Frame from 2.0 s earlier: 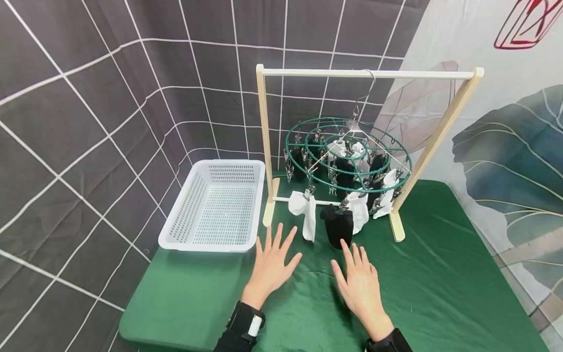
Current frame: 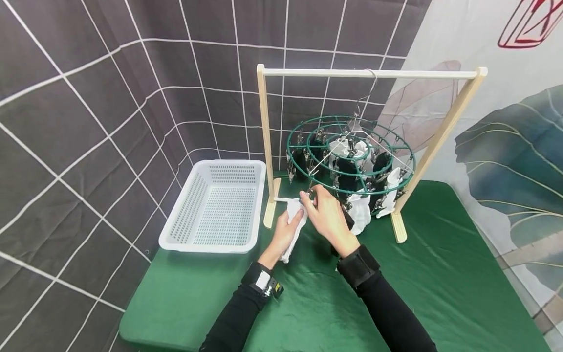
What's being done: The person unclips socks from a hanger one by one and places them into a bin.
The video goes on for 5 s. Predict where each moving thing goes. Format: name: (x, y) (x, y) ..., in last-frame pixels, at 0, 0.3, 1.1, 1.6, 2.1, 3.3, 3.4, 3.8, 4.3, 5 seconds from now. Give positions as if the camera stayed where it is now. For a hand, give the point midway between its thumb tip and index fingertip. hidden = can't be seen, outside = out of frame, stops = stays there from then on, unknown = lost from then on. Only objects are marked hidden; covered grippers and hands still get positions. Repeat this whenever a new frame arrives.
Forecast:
white sock: (296, 227) (296, 227) (293, 227) (270, 213) (238, 187) (236, 220) (237, 219) (237, 219) (232, 220) (230, 216)
left hand: (306, 210) (305, 211) (302, 213) (277, 199) (243, 170) (248, 208) (247, 207) (246, 213) (245, 203) (298, 169)
right hand: (309, 194) (313, 198) (318, 199) (319, 195) (319, 196) (323, 198) (323, 198) (322, 199) (322, 196) (327, 200)

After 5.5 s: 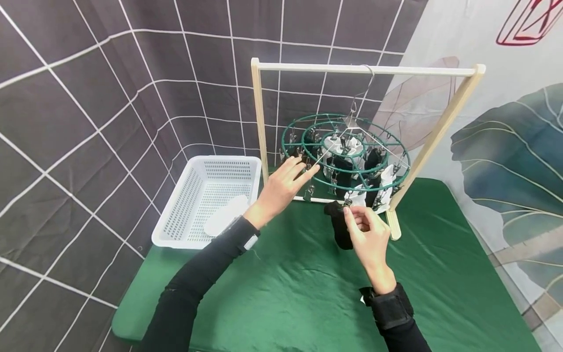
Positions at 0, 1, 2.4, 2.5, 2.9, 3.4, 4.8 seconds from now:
black sock: (340, 227) (340, 227) (315, 224) (314, 223) (314, 221) (307, 222) (295, 227)
left hand: (312, 169) (296, 162) (305, 201) (309, 207) (320, 219) (314, 217) (304, 214)
right hand: (352, 212) (351, 213) (326, 202) (326, 202) (329, 201) (334, 206) (343, 207)

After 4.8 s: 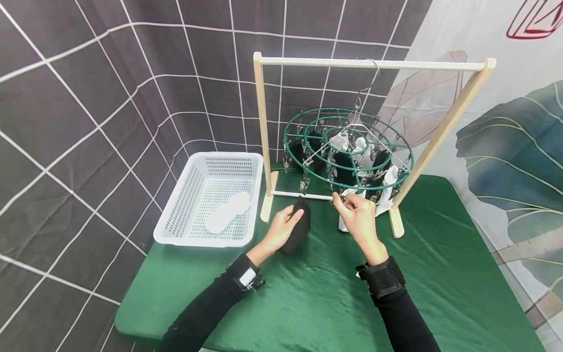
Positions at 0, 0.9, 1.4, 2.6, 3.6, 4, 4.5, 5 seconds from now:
black sock: (299, 227) (238, 197) (231, 209) stops
left hand: (306, 212) (244, 177) (236, 194) (248, 174) (336, 183) (325, 182) (319, 174) (338, 181)
right hand: (347, 205) (346, 208) (346, 208) (344, 207) (343, 209) (338, 214) (368, 211) (366, 196)

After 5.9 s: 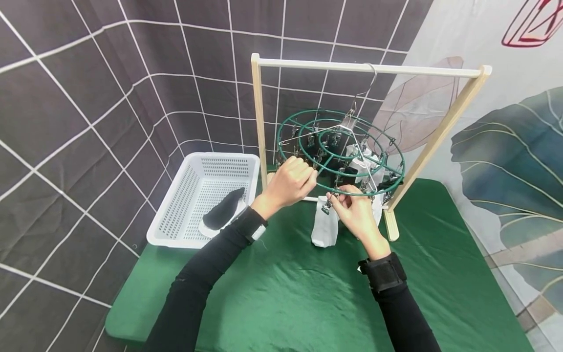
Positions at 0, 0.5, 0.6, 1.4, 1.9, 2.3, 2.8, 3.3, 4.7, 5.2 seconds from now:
white sock: (325, 223) (312, 223) (313, 221) (313, 217) (313, 220) (308, 225) (310, 221) (311, 220) hidden (227, 214)
left hand: (314, 176) (311, 176) (311, 176) (280, 186) (315, 201) (320, 208) stops

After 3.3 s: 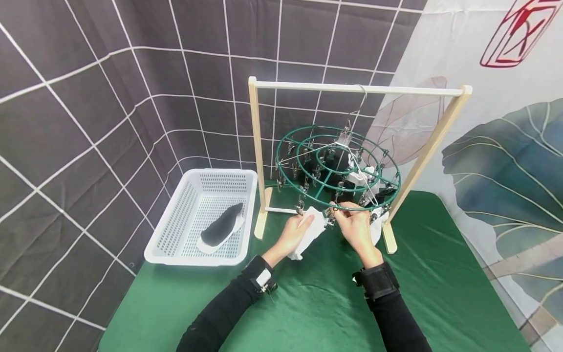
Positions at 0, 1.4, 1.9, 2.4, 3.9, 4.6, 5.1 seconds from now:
white sock: (309, 232) hidden (225, 227) (225, 228) (218, 227) stops
right hand: (338, 210) (339, 212) (341, 213) (342, 213) (340, 216) (340, 227) (337, 232)

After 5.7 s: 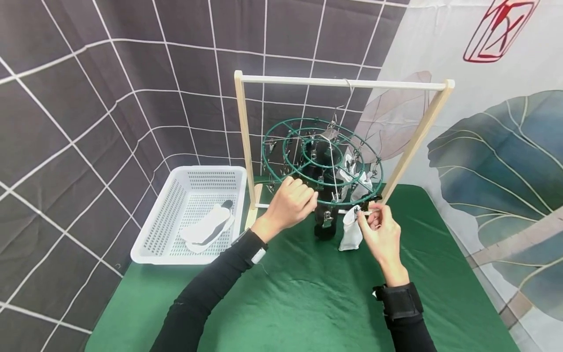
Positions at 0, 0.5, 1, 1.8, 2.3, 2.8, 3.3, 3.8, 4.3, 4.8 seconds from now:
white sock: (350, 231) (345, 239) (330, 243) (323, 239) (315, 233) (310, 243) (302, 242) (285, 240) (227, 198) (214, 216)
left hand: (315, 197) (302, 189) (307, 191) (299, 189) (305, 217) (318, 232) (314, 232) (297, 229) (234, 181) (220, 192)
right hand: (367, 211) (348, 216) (337, 221) (342, 223) (338, 222) (334, 223) (336, 223) stops

